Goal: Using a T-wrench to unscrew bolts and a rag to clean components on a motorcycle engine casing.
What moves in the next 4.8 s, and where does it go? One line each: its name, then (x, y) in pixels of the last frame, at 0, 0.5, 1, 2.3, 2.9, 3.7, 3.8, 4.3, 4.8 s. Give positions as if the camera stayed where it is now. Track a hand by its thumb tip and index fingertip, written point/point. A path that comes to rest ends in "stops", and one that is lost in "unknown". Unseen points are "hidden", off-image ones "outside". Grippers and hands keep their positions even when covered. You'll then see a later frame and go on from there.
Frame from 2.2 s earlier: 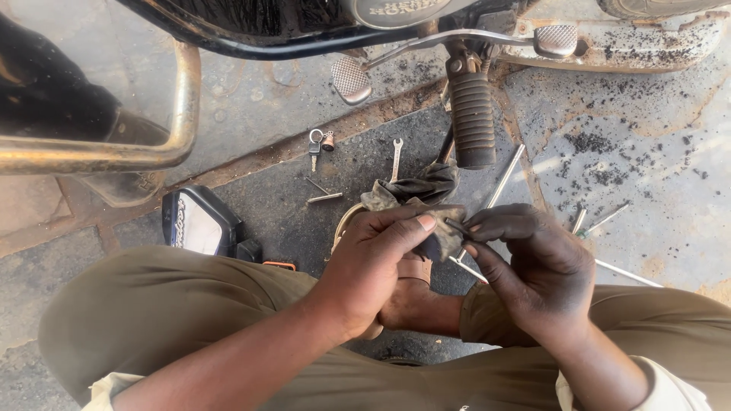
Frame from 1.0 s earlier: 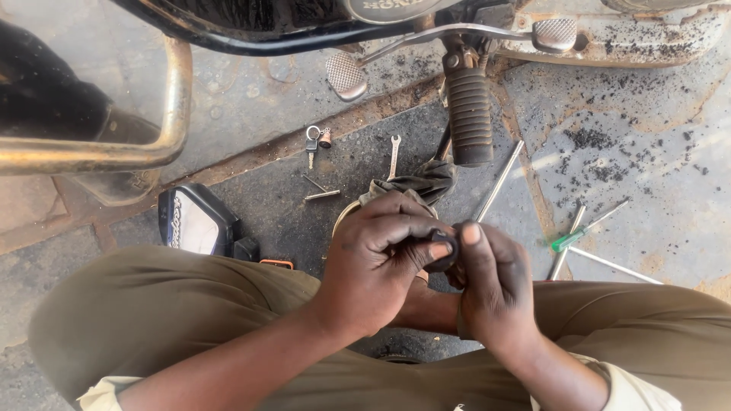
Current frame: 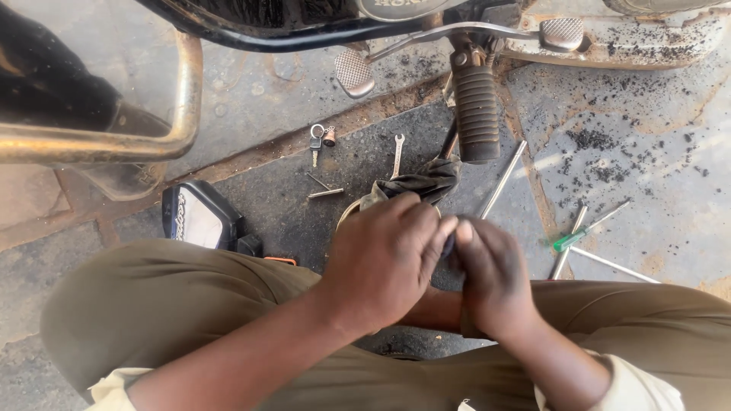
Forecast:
dirty grey and dark rag: (425, 186) (415, 191) (426, 189) (432, 222) (420, 187) (424, 188) (424, 187) (446, 203) (422, 191)
small metal bolt: hidden (451, 234) (464, 211) (464, 222) (465, 251) (460, 246) (466, 239) (490, 208) (464, 226)
left hand: (448, 222)/(424, 242) (435, 205)/(432, 241) (410, 176)/(419, 203) (433, 219)/(453, 204) (460, 262)/(446, 253) (453, 262)/(439, 252) (457, 266)/(446, 254) (435, 218)/(430, 215) (451, 239)/(440, 230)
right hand: (443, 244)/(451, 234) (449, 236)/(455, 217) (469, 219)/(478, 199) (468, 232)/(476, 217) (476, 248)/(480, 259) (465, 249)/(470, 241) (476, 239)/(474, 258) (492, 223)/(499, 209) (477, 237)/(479, 217)

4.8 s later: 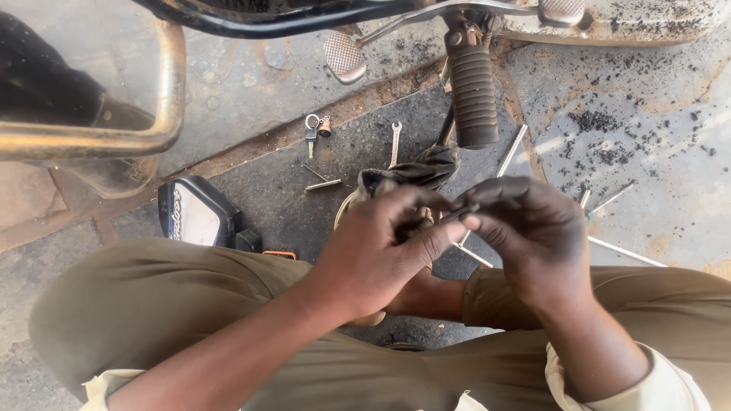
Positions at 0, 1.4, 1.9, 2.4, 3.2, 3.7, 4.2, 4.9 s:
dirty grey and dark rag: (413, 179) (340, 188) (480, 162) (438, 191) (447, 212) (444, 191) (443, 206) (454, 227)
small metal bolt: (458, 213) (140, 29) (415, 179) (430, 209) hidden hidden hidden hidden
left hand: (445, 227)/(434, 218) (121, 59)/(198, 120) (408, 185)/(407, 178) (412, 223)/(420, 210) (426, 217)/(419, 209) (427, 180)/(417, 204) (428, 179)/(414, 204) (441, 227)/(427, 217)
right hand: (472, 224)/(472, 203) (442, 193)/(458, 207) (542, 207)/(517, 196) (443, 220)/(442, 207) (473, 216)/(458, 200) (457, 210)/(472, 206) (473, 203)/(447, 187) (471, 213)/(467, 205)

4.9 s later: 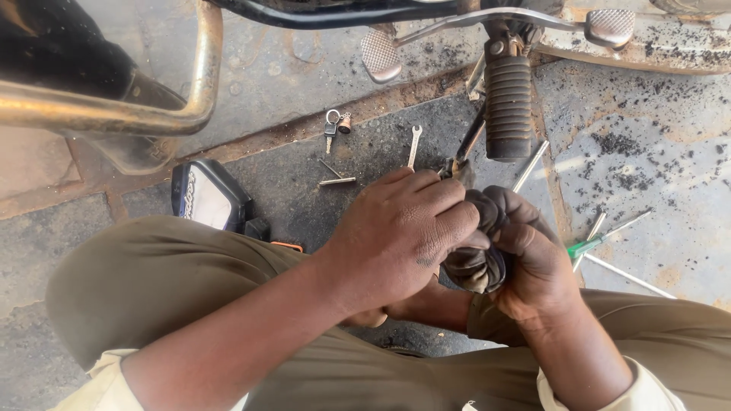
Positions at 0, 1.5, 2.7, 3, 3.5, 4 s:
dirty grey and dark rag: (480, 240) (485, 209) (478, 208) (470, 209) (464, 211) (496, 206)
left hand: (471, 238)/(458, 226) (477, 229)/(441, 246) (464, 235)/(449, 229) (459, 212)/(448, 239) (448, 213)/(442, 237) (461, 210)/(437, 243)
right hand: (500, 227)/(496, 219) (481, 235)/(497, 226) (487, 228)/(492, 225) (479, 228)/(492, 220) (488, 228)/(500, 220) (532, 210)/(508, 200)

